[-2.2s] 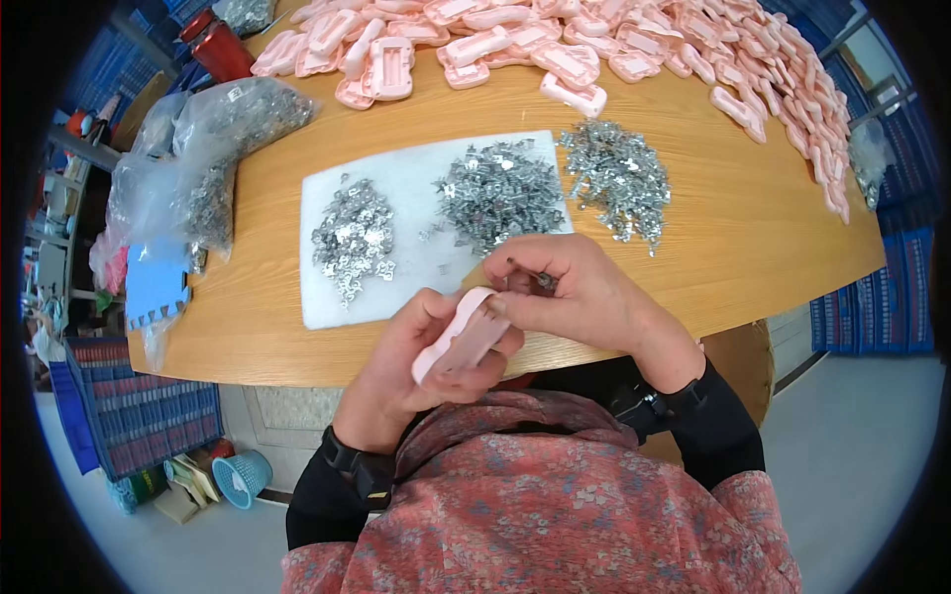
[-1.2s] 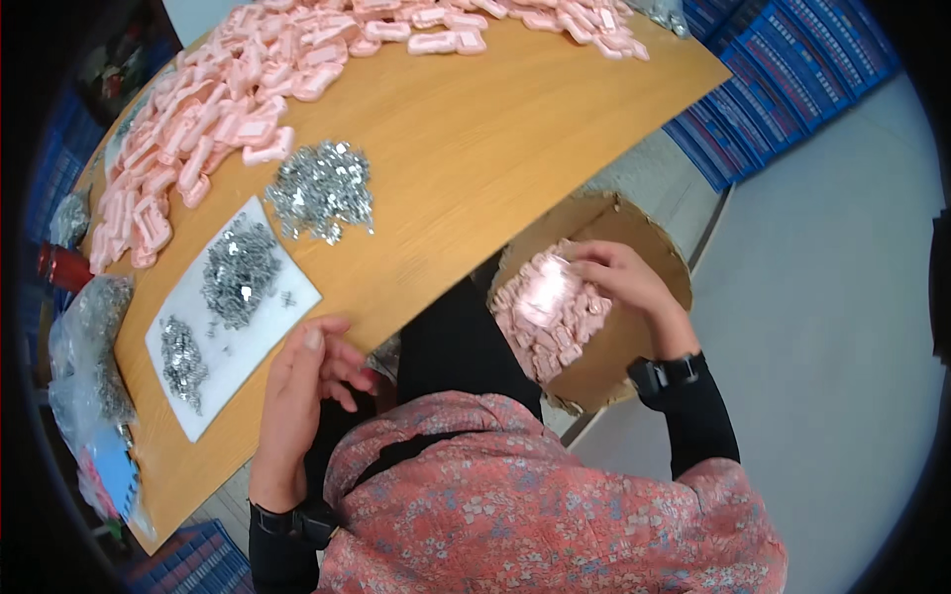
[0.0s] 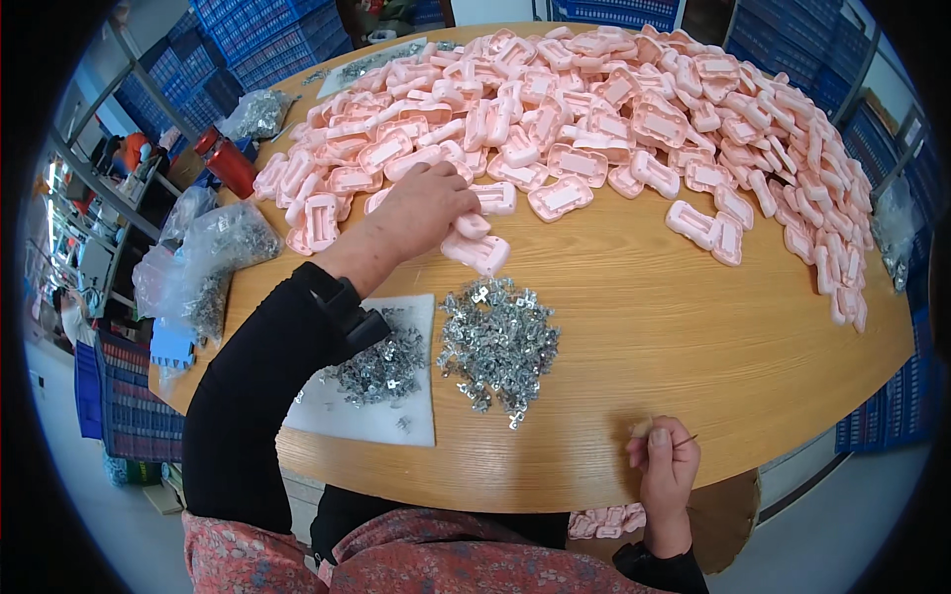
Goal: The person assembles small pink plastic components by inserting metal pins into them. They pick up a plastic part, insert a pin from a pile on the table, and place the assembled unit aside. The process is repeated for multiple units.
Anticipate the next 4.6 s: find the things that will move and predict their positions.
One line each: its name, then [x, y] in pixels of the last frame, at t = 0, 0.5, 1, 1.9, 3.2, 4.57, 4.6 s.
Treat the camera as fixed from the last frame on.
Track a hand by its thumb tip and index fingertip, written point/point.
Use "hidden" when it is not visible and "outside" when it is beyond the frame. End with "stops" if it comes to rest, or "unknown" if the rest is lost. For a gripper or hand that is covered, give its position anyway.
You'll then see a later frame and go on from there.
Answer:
pink plastic shell: [465, 221] [384, 282] [317, 412] [332, 450] [314, 431] [323, 426] [323, 425]
small thin screwdriver: [673, 445] [682, 426] [695, 402] hidden hidden hidden hidden
left hand: [449, 223]/[468, 213] [386, 292]/[420, 270] [291, 354]/[364, 388] [317, 424]/[383, 450] [286, 391]/[339, 395] [296, 383]/[350, 397] [295, 382]/[350, 397]
right hand: [656, 427]/[637, 435] [673, 414]/[655, 427] [698, 394]/[669, 397] [691, 392]/[676, 385] [527, 397]/[533, 388] [540, 396]/[549, 388] [540, 396]/[549, 388]

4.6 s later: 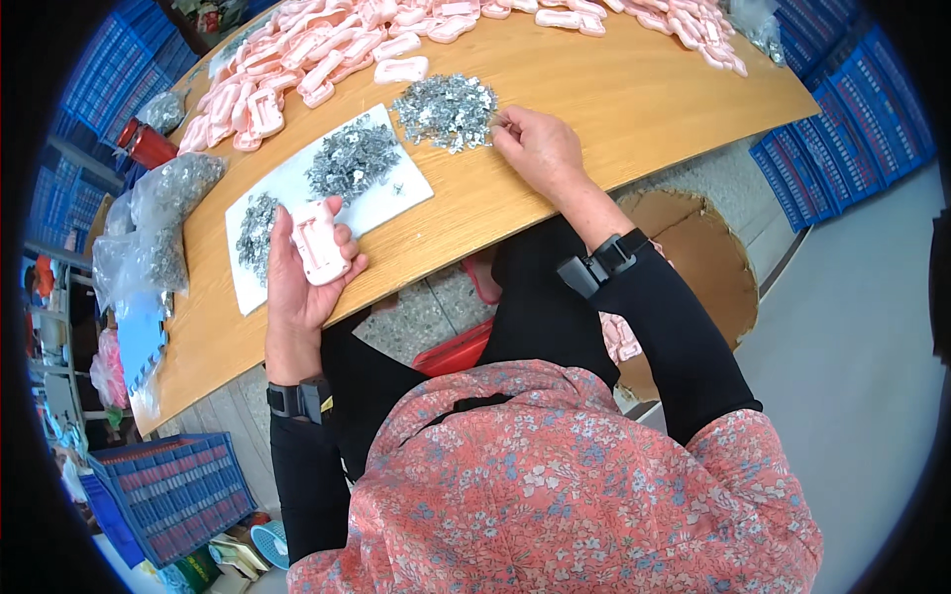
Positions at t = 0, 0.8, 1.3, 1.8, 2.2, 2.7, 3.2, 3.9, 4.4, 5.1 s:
pink plastic shell: [318, 244] [321, 243] [324, 245] [330, 249] [333, 256] [327, 253] [425, 176] [428, 175] [395, 215] [368, 227]
small thin screwdriver: hidden [513, 125] [510, 120] [515, 124] hidden hidden hidden [488, 155] [447, 162] [432, 196]
small metal contact clip: hidden hidden hidden hidden hidden [488, 149] [464, 161] [466, 180] [405, 177] [405, 236]
left hand: [281, 209]/[337, 200] [283, 208]/[344, 202] [285, 207]/[344, 203] [291, 210]/[354, 208] [296, 221]/[355, 219] [334, 235]/[360, 225] [457, 165]/[452, 151] [459, 179]/[462, 163] [356, 177]/[422, 173] [347, 171]/[392, 183]
right hand: [499, 132]/[503, 130] [504, 127]/[509, 129] [505, 126]/[511, 126] [516, 136]/[516, 123] [499, 146]/[503, 134] [496, 153]/[499, 145] [475, 167]/[483, 154] [473, 170]/[494, 177] [414, 171]/[420, 170] [414, 230]/[413, 222]

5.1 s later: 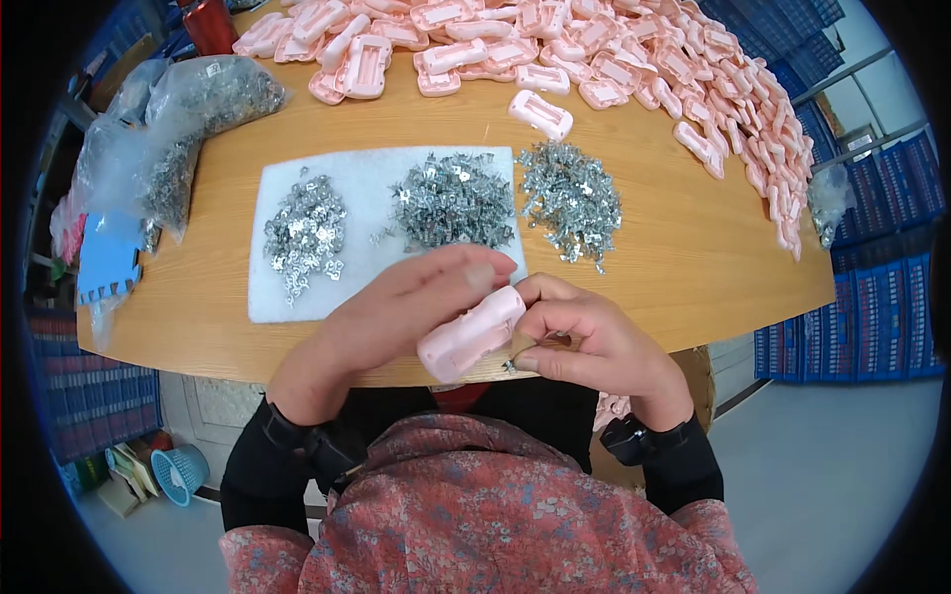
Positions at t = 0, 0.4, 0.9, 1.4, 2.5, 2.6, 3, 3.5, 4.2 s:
small thin screwdriver: [556, 339] [567, 305] hidden hidden [547, 312] [545, 310] [544, 297] [541, 282] [541, 298]
small metal contact clip: [510, 364] [516, 298] [487, 296] [495, 292] [494, 306] stops
left hand: [480, 262]/[508, 283] [459, 263]/[515, 276] [457, 273]/[507, 278] [464, 273]/[510, 283] [476, 277]/[512, 280] [476, 277]/[511, 279] [481, 277]/[520, 290] [478, 275]/[522, 316] [477, 276]/[517, 284]
right hand: [524, 365]/[523, 351] [529, 307]/[533, 304] [503, 300]/[513, 289] [511, 296]/[519, 287] [506, 306]/[516, 295] [502, 308]/[514, 298] [506, 304]/[515, 295] [497, 304]/[514, 302] [508, 307]/[502, 300]

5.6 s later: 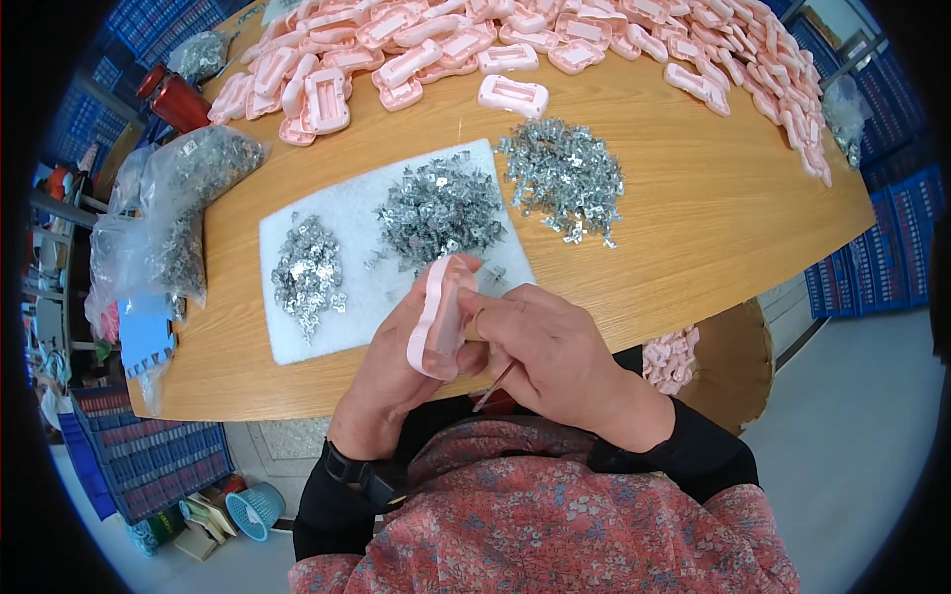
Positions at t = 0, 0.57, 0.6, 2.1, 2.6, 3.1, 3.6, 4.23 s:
pink plastic shell: [441, 318] [498, 360] [486, 373] [449, 253] [450, 280] [395, 264] [358, 294] [387, 320]
small thin screwdriver: [495, 386] hidden hidden [555, 263] [552, 313] hidden hidden hidden
small metal contact clip: hidden hidden hidden [516, 272] [497, 292] hidden hidden hidden
left hand: [438, 281]/[471, 262] [475, 366]/[487, 299] [482, 379]/[498, 307] [456, 262]/[457, 210] [485, 283]/[476, 231] [433, 260]/[407, 213] [388, 281]/[364, 229] [414, 318]/[397, 267]
right hand: [489, 347]/[482, 322] [537, 377]/[528, 339] [533, 387]/[519, 353] [526, 276]/[530, 253] [514, 295]/[517, 269] [571, 257]/[576, 242] [620, 266]/[628, 262] [503, 274]/[505, 260]

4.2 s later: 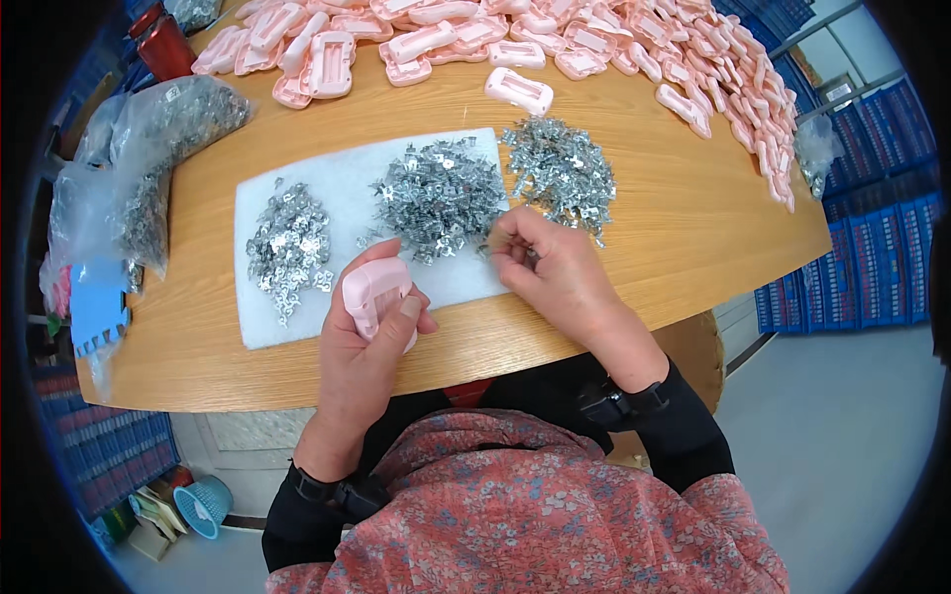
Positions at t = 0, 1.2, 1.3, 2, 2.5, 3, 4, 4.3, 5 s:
pink plastic shell: [380, 301] [471, 297] [472, 297] [468, 305] [478, 318] [486, 324] [483, 333] [486, 335] [492, 338]
small thin screwdriver: hidden [568, 250] [570, 242] [567, 246] [538, 283] [484, 272] [529, 270] [529, 273] [535, 262]
small metal contact clip: [484, 249] [514, 290] [515, 291] [519, 284] [492, 287] hidden hidden hidden hidden
left hand: [413, 300]/[393, 245] [501, 283]/[493, 243] [502, 284]/[494, 244] [449, 258]/[493, 253] [450, 264]/[510, 287] [468, 273]/[517, 299] [466, 275]/[497, 265] [468, 276]/[501, 263] [469, 281]/[514, 298]
right hand: [500, 262]/[503, 248] [524, 281]/[522, 258] [524, 280]/[522, 258] [528, 280]/[529, 256] [504, 295]/[505, 271] [506, 298]/[499, 270] [500, 305]/[496, 286] [500, 305]/[498, 293] [495, 295]/[500, 280]

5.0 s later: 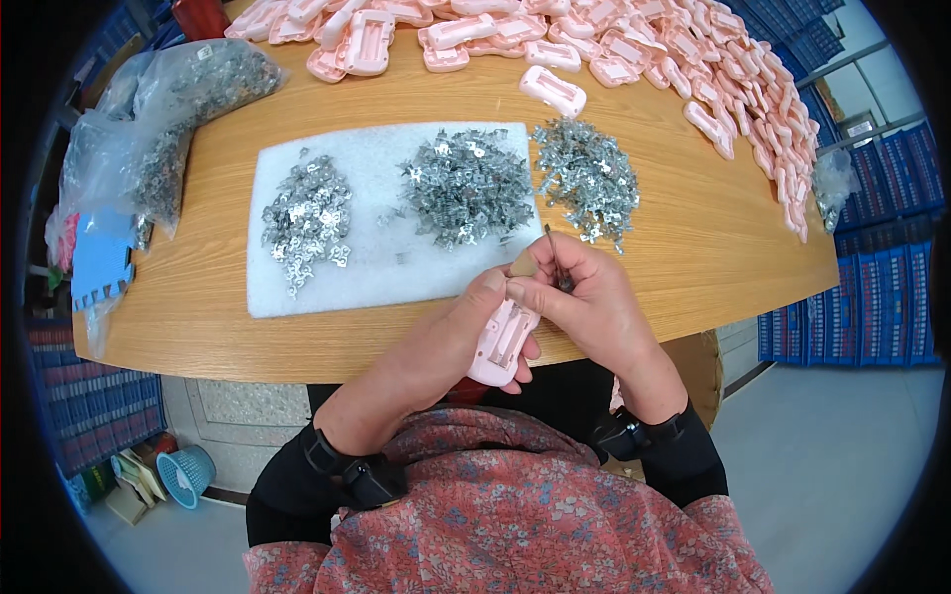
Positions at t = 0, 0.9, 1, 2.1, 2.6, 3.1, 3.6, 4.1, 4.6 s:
small thin screwdriver: [557, 260] [558, 267] [556, 269] [542, 289] [557, 259] [549, 269] [545, 268] [543, 266] [563, 259]
left hand: [489, 273]/[530, 295] [473, 260]/[523, 263] [474, 262]/[519, 263] [495, 268]/[523, 265] [485, 264]/[520, 263] [491, 268]/[525, 263] [486, 263]/[529, 263] [490, 268]/[530, 268] [488, 267]/[522, 261]
right hand: [514, 289]/[520, 275] [525, 281]/[535, 281] [539, 282]/[548, 277] [525, 309]/[532, 296] [532, 285]/[542, 273] [511, 287]/[513, 284] [509, 285]/[511, 288] [507, 284]/[509, 279] [522, 279]/[518, 279]

